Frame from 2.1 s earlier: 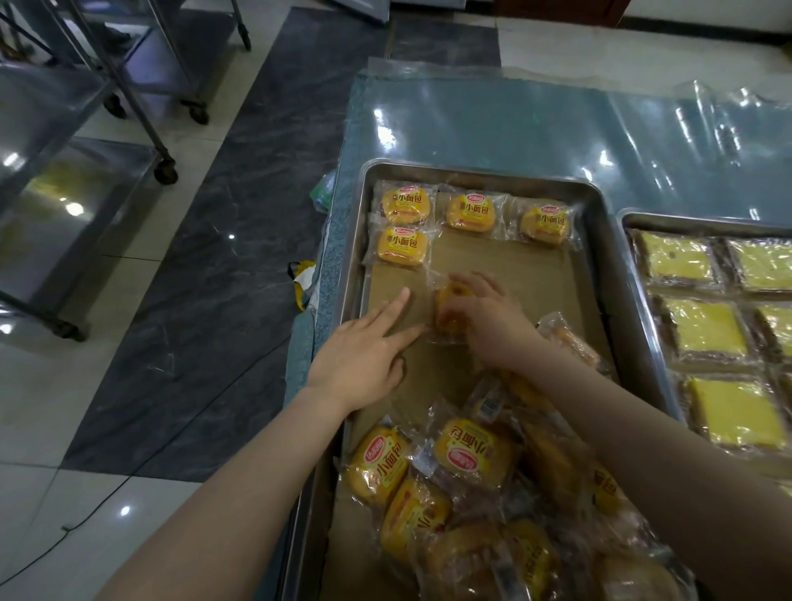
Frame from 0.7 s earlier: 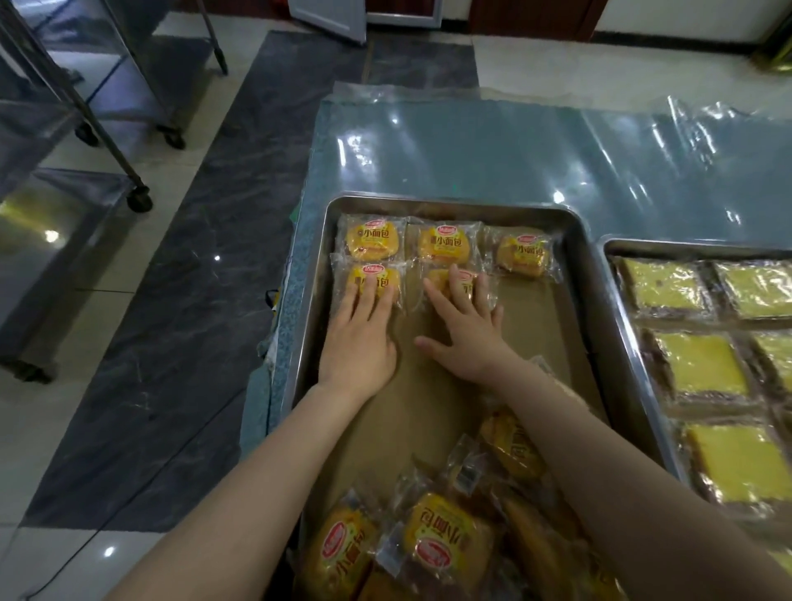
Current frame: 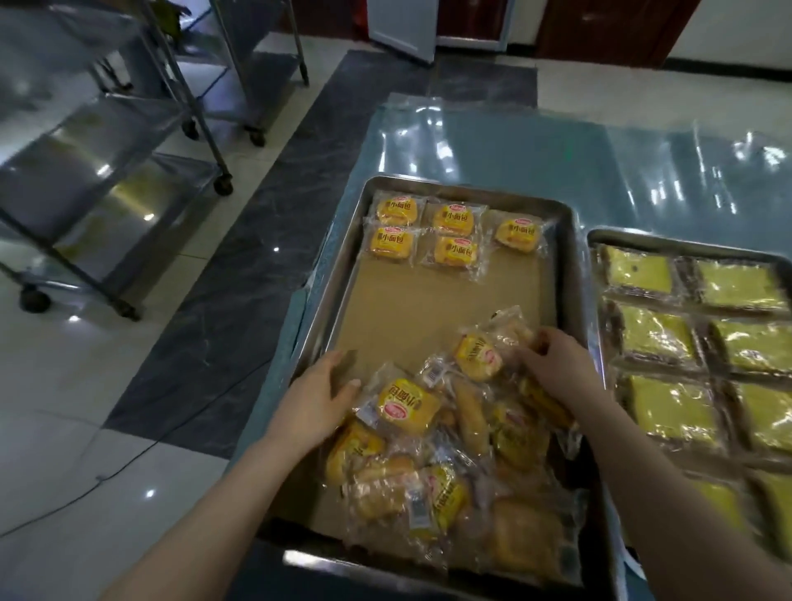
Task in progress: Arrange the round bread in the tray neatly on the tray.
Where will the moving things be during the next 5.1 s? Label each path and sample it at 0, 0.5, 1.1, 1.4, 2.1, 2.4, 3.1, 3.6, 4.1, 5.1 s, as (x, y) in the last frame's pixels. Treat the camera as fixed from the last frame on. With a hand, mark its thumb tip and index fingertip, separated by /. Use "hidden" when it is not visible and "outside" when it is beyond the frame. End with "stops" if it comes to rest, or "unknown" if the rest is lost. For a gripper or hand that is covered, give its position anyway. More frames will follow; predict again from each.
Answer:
wrapped round bread: (526, 338) (521, 317) (514, 317) (511, 316) (513, 275) (512, 275) (520, 265) stops
wrapped round bread: hidden (345, 372) (371, 346) (368, 345) (388, 326) (396, 315) (376, 296) (377, 282) stops
wrapped round bread: (407, 405) (407, 405) (407, 405) (407, 405) (407, 405) (407, 405) (407, 405) (407, 405) (398, 400) (414, 333)
wrapped round bread: (478, 356) (478, 356) (478, 356) (478, 356) (478, 356) (478, 356) (478, 356) (478, 356) (490, 366) (510, 353)
left hand: (360, 380)/(351, 344) (363, 374)/(351, 342) (380, 329)/(373, 292) (409, 357)/(394, 314) (396, 335)/(387, 303) (424, 324)/(404, 278) (421, 330)/(412, 286) (400, 320)/(404, 286) (397, 400)/(364, 368) (388, 312)/(392, 310)
right hand: (511, 347)/(532, 344) (525, 321)/(535, 304) (523, 319)/(530, 296) (519, 329)/(495, 281) (488, 318)/(504, 261) (512, 300)/(507, 281) (495, 306)/(494, 269) (495, 311)/(487, 291) (471, 369)/(479, 339) (495, 358)/(483, 331)

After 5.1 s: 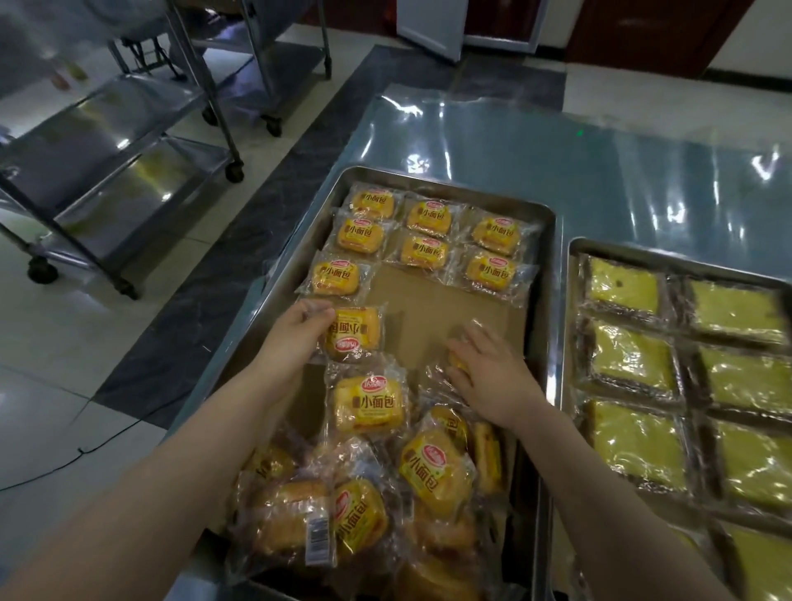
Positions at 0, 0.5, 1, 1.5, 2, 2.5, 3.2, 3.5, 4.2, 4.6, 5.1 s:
wrapped round bread: (353, 332) (395, 302) (404, 306) (393, 328) (406, 344) (407, 307) (416, 294) stops
wrapped round bread: (463, 363) (471, 354) (470, 359) (469, 363) (469, 328) (478, 333) (475, 315) stops
wrapped round bread: (369, 403) (369, 403) (369, 403) (369, 403) (369, 403) (369, 403) (369, 403) (369, 403) (296, 373) (292, 365) (293, 362)
wrapped round bread: (447, 425) (447, 425) (447, 425) (447, 425) (447, 425) (447, 425) (447, 425) (447, 425) (455, 400) (460, 364) (455, 387)
left hand: (331, 308)/(338, 306) (368, 281)/(378, 288) (381, 331)/(375, 329) (368, 326)/(369, 348) (410, 334)/(426, 312) (434, 311)/(411, 274) (443, 303)/(422, 258) (391, 346)/(406, 313) (292, 385)/(314, 351) (337, 400)/(320, 345) (326, 401)/(324, 349)
right hand: (449, 367)/(442, 336) (443, 345)/(459, 323) (426, 307)/(429, 300) (457, 324)/(448, 317) (467, 328)/(466, 299) (456, 344)/(459, 310) (451, 326)/(456, 290) (459, 352)/(461, 326) (470, 371)/(477, 365) (470, 385)/(505, 336) (433, 393)/(442, 356)

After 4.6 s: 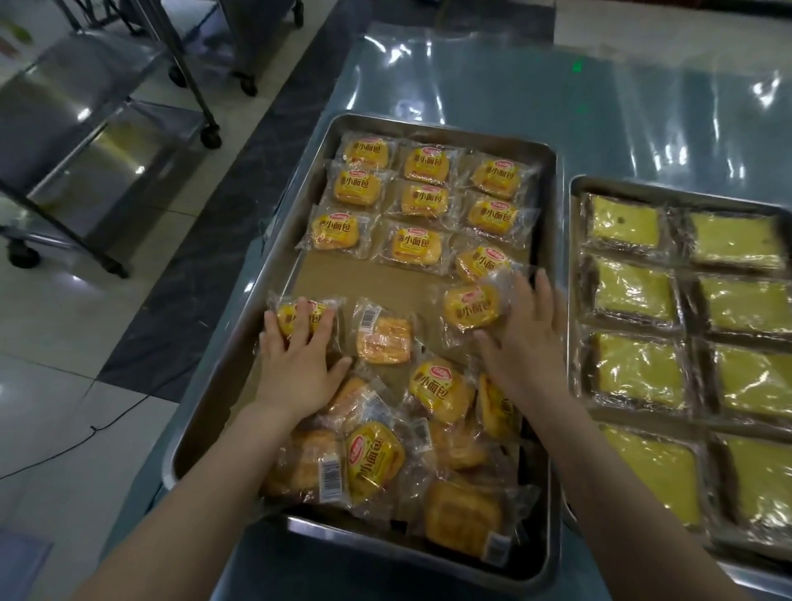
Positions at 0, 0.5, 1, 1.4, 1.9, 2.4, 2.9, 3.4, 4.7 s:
wrapped round bread: (303, 320) (303, 318) (317, 292) (319, 282) (324, 278) stops
wrapped round bread: (471, 306) (466, 330) (480, 309) (480, 304) (483, 311) stops
wrapped round bread: (385, 340) (385, 340) (385, 340) (385, 340) (379, 334) (364, 332) (399, 355) (387, 310) (395, 294)
left hand: (350, 352)/(328, 301) (340, 353)/(333, 304) (342, 325)/(339, 275) (346, 313)/(347, 267) (315, 329)/(324, 299) (315, 327)/(325, 319) (338, 342)/(338, 330) (341, 317)/(335, 299) (275, 408)/(281, 379)
right hand: (480, 328)/(512, 278) (443, 339)/(449, 304) (461, 317)/(453, 288) (450, 322)/(452, 286) (390, 321)/(397, 318) (397, 332)/(399, 321) (423, 351)/(425, 353) (423, 321)/(435, 289) (385, 317)/(376, 272)

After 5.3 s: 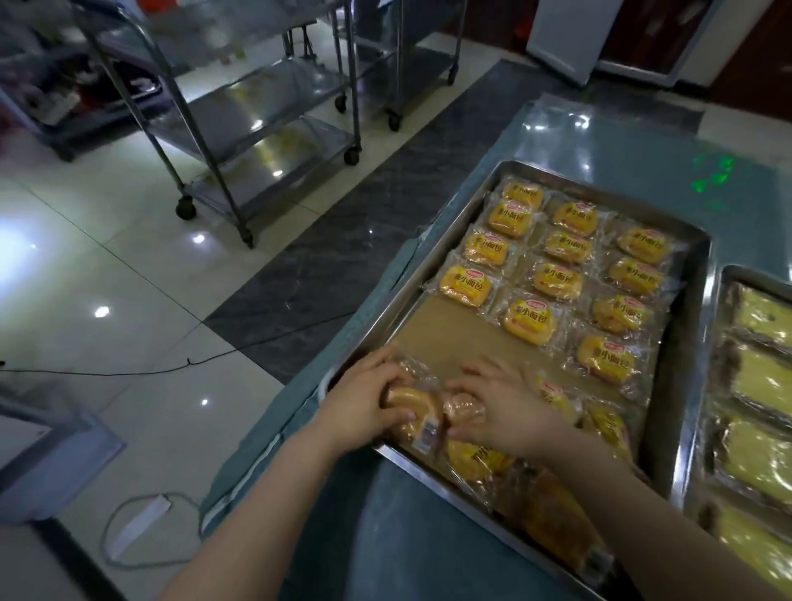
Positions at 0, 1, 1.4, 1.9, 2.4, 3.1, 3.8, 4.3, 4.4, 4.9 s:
wrapped round bread: (412, 413) (381, 305) (398, 312) (451, 325) (443, 320) stops
wrapped round bread: (553, 399) (553, 399) (553, 399) (553, 399) (531, 393) (531, 363) (537, 377) (521, 357) (521, 356) (511, 360)
left hand: (415, 415)/(414, 385) (326, 310)/(335, 307) (357, 298)/(364, 295) (399, 319)/(421, 299) (448, 351)/(465, 310) (485, 345)/(494, 317) (508, 364)/(506, 368) (471, 344)/(486, 336) (475, 336)/(488, 323) (477, 354)/(466, 308)
right hand: (441, 427)/(439, 392) (404, 338)/(387, 329) (402, 343)/(406, 337) (464, 340)/(469, 324) (499, 364)/(504, 344) (519, 376)/(554, 344) (588, 379)/(590, 383) (563, 363)/(565, 335) (551, 363)/(558, 334) (487, 358)/(512, 311)

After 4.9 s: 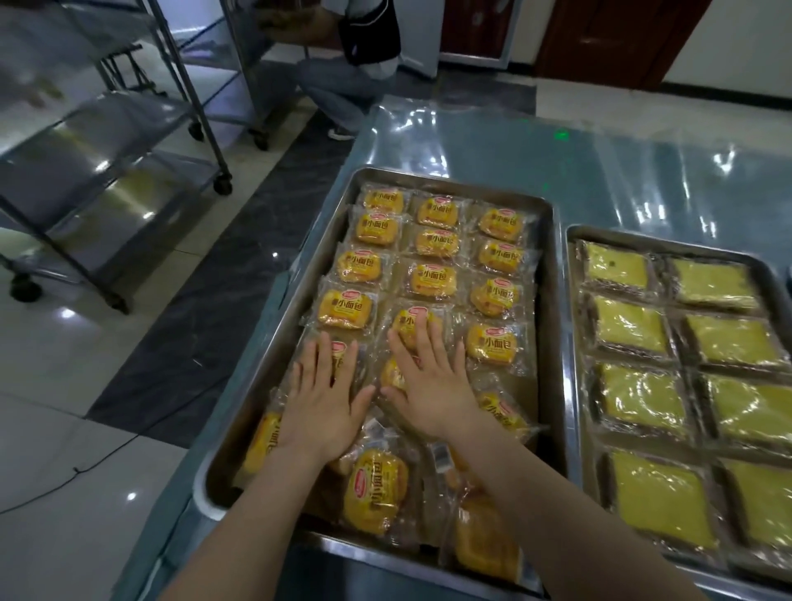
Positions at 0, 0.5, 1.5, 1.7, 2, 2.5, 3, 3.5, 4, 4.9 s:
wrapped round bread: (501, 413) (485, 406) (492, 383) (487, 388) (485, 388) (497, 393) stops
wrapped round bread: (376, 489) (376, 489) (376, 489) (376, 489) (376, 489) (376, 489) (376, 489) (386, 488) (370, 451) (403, 429)
wrapped round bread: (455, 466) (455, 466) (455, 466) (455, 466) (455, 466) (463, 458) (505, 424) (479, 461) (479, 466) (507, 465)
wrapped round bread: (488, 538) (488, 538) (488, 538) (488, 538) (488, 538) (488, 538) (488, 538) (488, 538) (478, 569) outside
left hand: (367, 381)/(346, 336) (364, 376)/(342, 329) (443, 368)/(437, 323) (442, 374)/(430, 332) (440, 371)/(428, 328) (374, 417)/(386, 385) (386, 438)/(379, 397) (384, 440)/(377, 402) (345, 418)/(344, 427) (381, 445)/(389, 425)
right hand: (381, 380)/(392, 325) (434, 407)/(457, 337) (470, 372)/(486, 327) (460, 380)/(489, 333) (453, 383)/(464, 336) (466, 462)/(468, 414) (492, 445)/(508, 412) (485, 470)/(480, 434) (459, 496)/(477, 432) (504, 439)/(534, 442)

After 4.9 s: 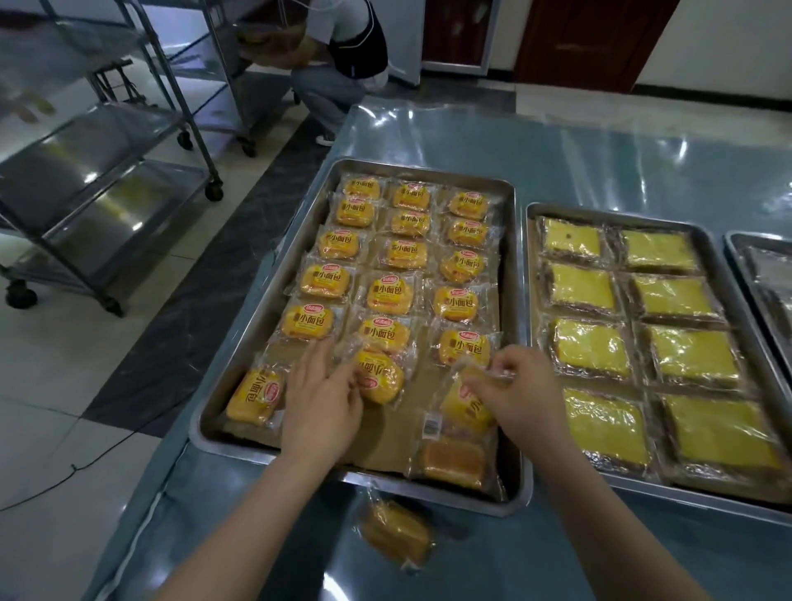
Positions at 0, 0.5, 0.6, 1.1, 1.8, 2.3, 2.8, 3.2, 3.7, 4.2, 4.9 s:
wrapped round bread: (376, 375) (383, 392) (385, 392) (379, 390) (369, 435) (393, 394) (359, 398) (357, 390) stops
wrapped round bread: (317, 394) (317, 394) (318, 396) (322, 405) (329, 419) (308, 365) (276, 342) (242, 339) (302, 377) (312, 383) (306, 399)
wrapped round bread: (256, 397) (256, 397) (256, 397) (256, 397) (256, 397) (256, 397) (256, 397) (256, 394) (364, 388) (383, 373) (399, 377)
wrapped round bread: (468, 401) (456, 393) (452, 392) (446, 392) (456, 402) stops
left hand: (356, 390)/(363, 372) (398, 379)/(388, 339) (375, 367)/(373, 331) (338, 380)/(343, 347) (320, 422)/(330, 376) (277, 358)/(283, 349) (235, 332)/(236, 313) (194, 334)/(195, 314) (258, 381)/(285, 368) (289, 380)/(313, 348) (291, 400)/(307, 372)
right hand: (462, 376)/(487, 376) (442, 418)/(481, 346) (435, 415)/(466, 343) (416, 403)/(426, 355) (363, 429)/(374, 411) (422, 373)/(445, 381) (351, 411)/(361, 374) (260, 392)/(283, 400) (379, 371)/(382, 370) (399, 360)/(402, 354) (411, 364)/(415, 356)

